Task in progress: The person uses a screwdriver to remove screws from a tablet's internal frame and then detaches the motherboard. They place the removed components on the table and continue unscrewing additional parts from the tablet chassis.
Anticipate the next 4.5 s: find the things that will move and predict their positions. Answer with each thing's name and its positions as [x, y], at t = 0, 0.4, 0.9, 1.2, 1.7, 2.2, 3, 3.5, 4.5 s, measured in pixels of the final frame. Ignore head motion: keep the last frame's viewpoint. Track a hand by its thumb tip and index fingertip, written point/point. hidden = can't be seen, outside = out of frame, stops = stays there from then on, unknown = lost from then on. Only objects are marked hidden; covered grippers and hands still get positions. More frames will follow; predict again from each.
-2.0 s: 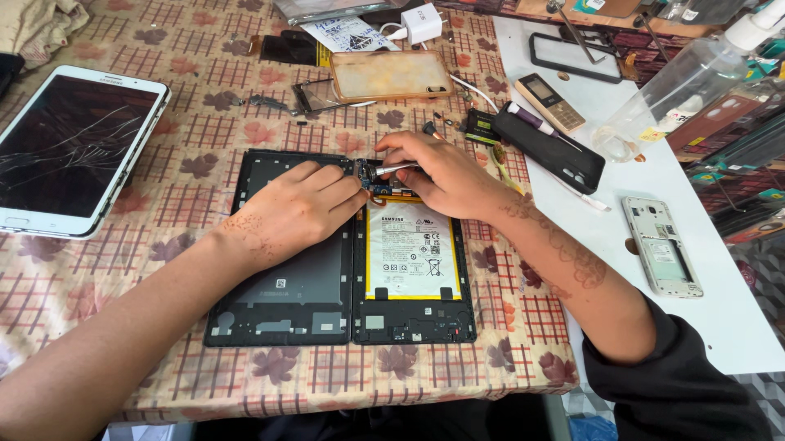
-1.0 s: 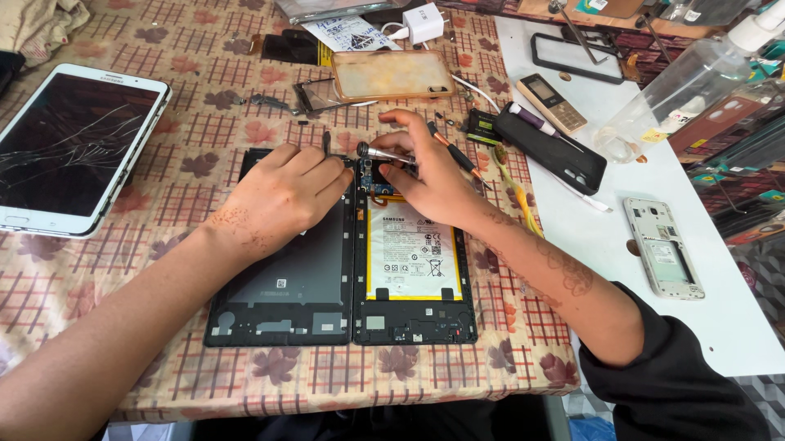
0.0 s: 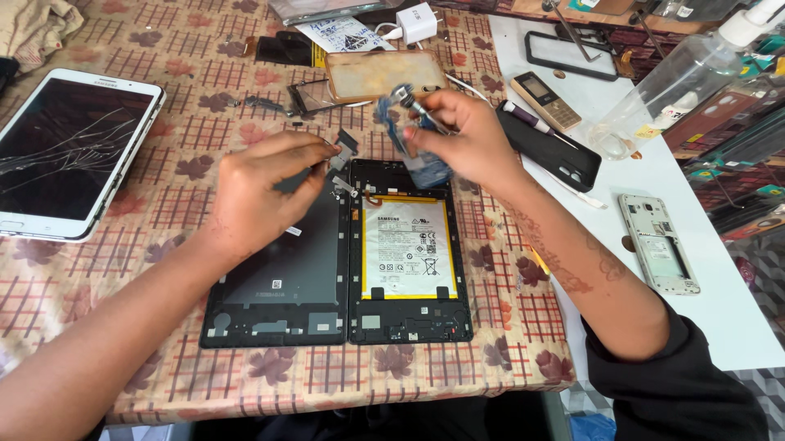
silver precision screwdriver: [418, 109] [385, 139] [411, 109] [467, 108] [498, 112] [516, 107] [488, 159] [494, 166] [480, 197]
blue motherboard: [415, 147] [383, 184] [398, 137] [463, 142] [490, 148] stops
tablet chassis with yellow-edged battery: [407, 250] [407, 250] [407, 250] [407, 250] [407, 250] [407, 250] [409, 223] [410, 200] [411, 201]
small black and grey bracket: [342, 160] [354, 177] [375, 128] [436, 137] [464, 147] hidden hidden hidden hidden
left hand: [318, 167]/[327, 151] [333, 183]/[334, 140] [326, 164]/[316, 128] [322, 164]/[308, 125] [334, 183]/[328, 145] [360, 347]/[406, 274] [365, 313]/[392, 242] [374, 285]/[381, 217] [338, 307]/[380, 226]
right hand: [403, 134]/[406, 118] [374, 160]/[371, 151] [395, 131]/[403, 106] [456, 129]/[459, 95] [483, 140]/[485, 112] [523, 119]/[518, 95] [478, 165]/[508, 123] [477, 205]/[516, 130] [473, 234]/[495, 160]

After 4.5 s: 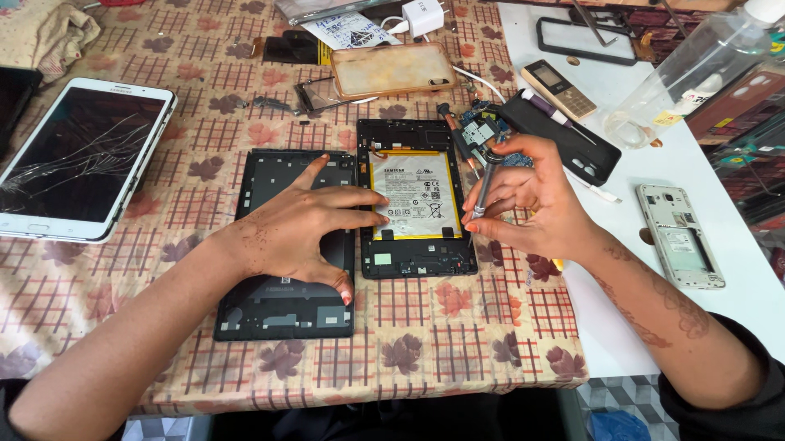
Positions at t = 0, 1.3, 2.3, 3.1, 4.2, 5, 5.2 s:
silver precision screwdriver: [485, 190] [496, 197] [493, 203] [492, 195] [483, 206] [480, 215] [481, 214]
black tablet back cover: [292, 241] [297, 233] [301, 228] [297, 226] stops
left hand: [344, 305]/[384, 222] [350, 292]/[371, 180] [349, 257]/[341, 131] [361, 293]/[382, 211] [351, 303]/[390, 204] [345, 300]/[380, 223] [346, 304]/[380, 227]
right hand: [479, 227]/[497, 151] [485, 224]/[517, 171] [484, 237]/[507, 176] [491, 219]/[510, 154] [480, 229]/[488, 177] [479, 243]/[488, 190] [476, 241]/[487, 185]

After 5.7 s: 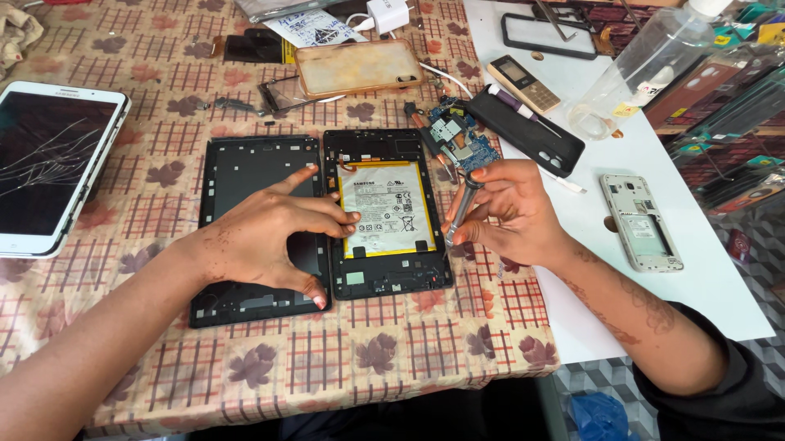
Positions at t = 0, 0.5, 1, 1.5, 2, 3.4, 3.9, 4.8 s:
silver precision screwdriver: [461, 211] [458, 209] [458, 209] [459, 210] [461, 218] [451, 227] [442, 233] [441, 250]
left hand: [317, 306]/[343, 237] [309, 302]/[342, 222] [308, 299]/[333, 216] [309, 298]/[332, 217] [318, 244]/[322, 198] [376, 293]/[377, 253] [372, 283]/[365, 282] [301, 223]/[292, 219]
right hand: [462, 231]/[482, 179] [455, 233]/[473, 181] [456, 232]/[471, 186] [459, 230]/[471, 179] [462, 233]/[470, 189] [453, 239]/[483, 181] [444, 245]/[477, 194] [447, 262]/[459, 215]

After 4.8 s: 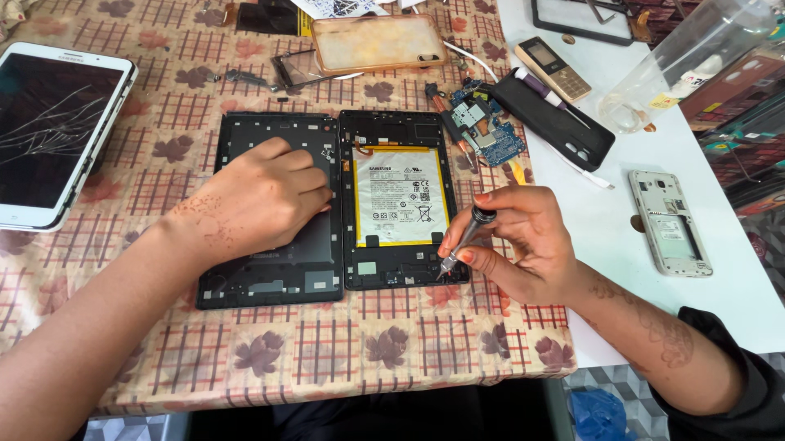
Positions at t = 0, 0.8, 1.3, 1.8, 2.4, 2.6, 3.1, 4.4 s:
silver precision screwdriver: [464, 241] [468, 243] [466, 259] [464, 252] [459, 251] [461, 255] [458, 247] [461, 255]
left hand: [318, 207]/[310, 202] [300, 195]/[300, 198] [303, 201]/[297, 201] [308, 219]/[281, 214] [299, 209]/[274, 205] [308, 215]/[291, 208] [345, 257]/[357, 196] [358, 321]/[399, 252]
right hand: [469, 254]/[486, 206] [473, 257]/[490, 207] [467, 277]/[487, 231] [466, 264]/[477, 226] [461, 267]/[463, 221] [455, 281]/[466, 241] [452, 276]/[465, 231] [465, 266]/[462, 225]

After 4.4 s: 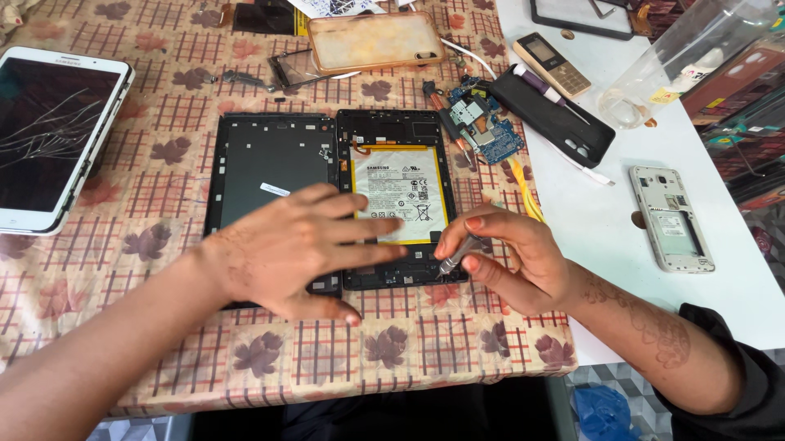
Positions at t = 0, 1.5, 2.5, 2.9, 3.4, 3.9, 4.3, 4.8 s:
silver precision screwdriver: [459, 252] [478, 244] [462, 234] [465, 235] [464, 229] [461, 231] [456, 232] [457, 224]
left hand: [355, 319]/[397, 249] [375, 362]/[431, 291] [343, 292]/[309, 246] [340, 275]/[292, 244] [322, 242]/[283, 223] [307, 205]/[282, 201] [310, 201]/[283, 198] [332, 212]/[321, 195]
right hand: [463, 263]/[460, 222] [480, 258]/[511, 207] [465, 246]/[485, 203] [461, 254]/[483, 211] [466, 239]/[485, 192] [458, 247]/[478, 197] [451, 253]/[475, 200] [456, 245]/[476, 187]

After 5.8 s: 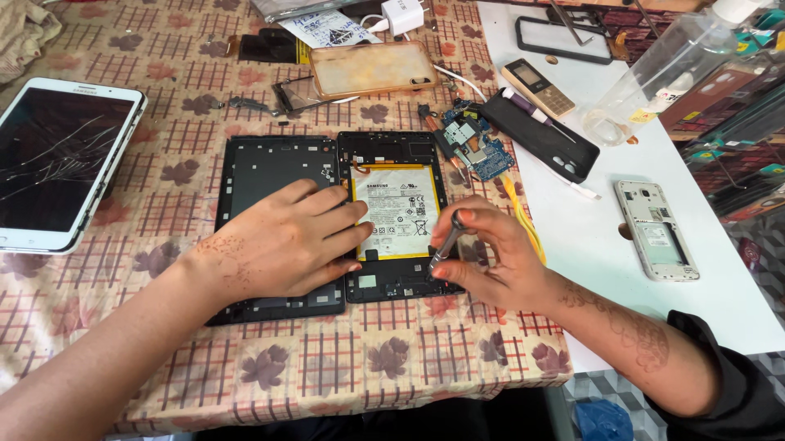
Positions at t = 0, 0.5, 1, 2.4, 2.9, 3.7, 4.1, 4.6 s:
silver precision screwdriver: [446, 244] [449, 240] [451, 239] [444, 254] [440, 265] [436, 259] stops
left hand: [351, 271]/[363, 231] [357, 277]/[364, 234] [354, 285]/[365, 246] [307, 243]/[292, 235] [291, 237]/[288, 229] [274, 231]/[287, 227] [269, 235]/[288, 233] [274, 235]/[290, 236]
right hand: [442, 273]/[462, 217] [446, 258]/[468, 210] [450, 256]/[462, 200] [445, 272]/[462, 218] [441, 292]/[459, 238] [438, 276]/[444, 228] [439, 276]/[447, 233] [441, 289]/[455, 233]

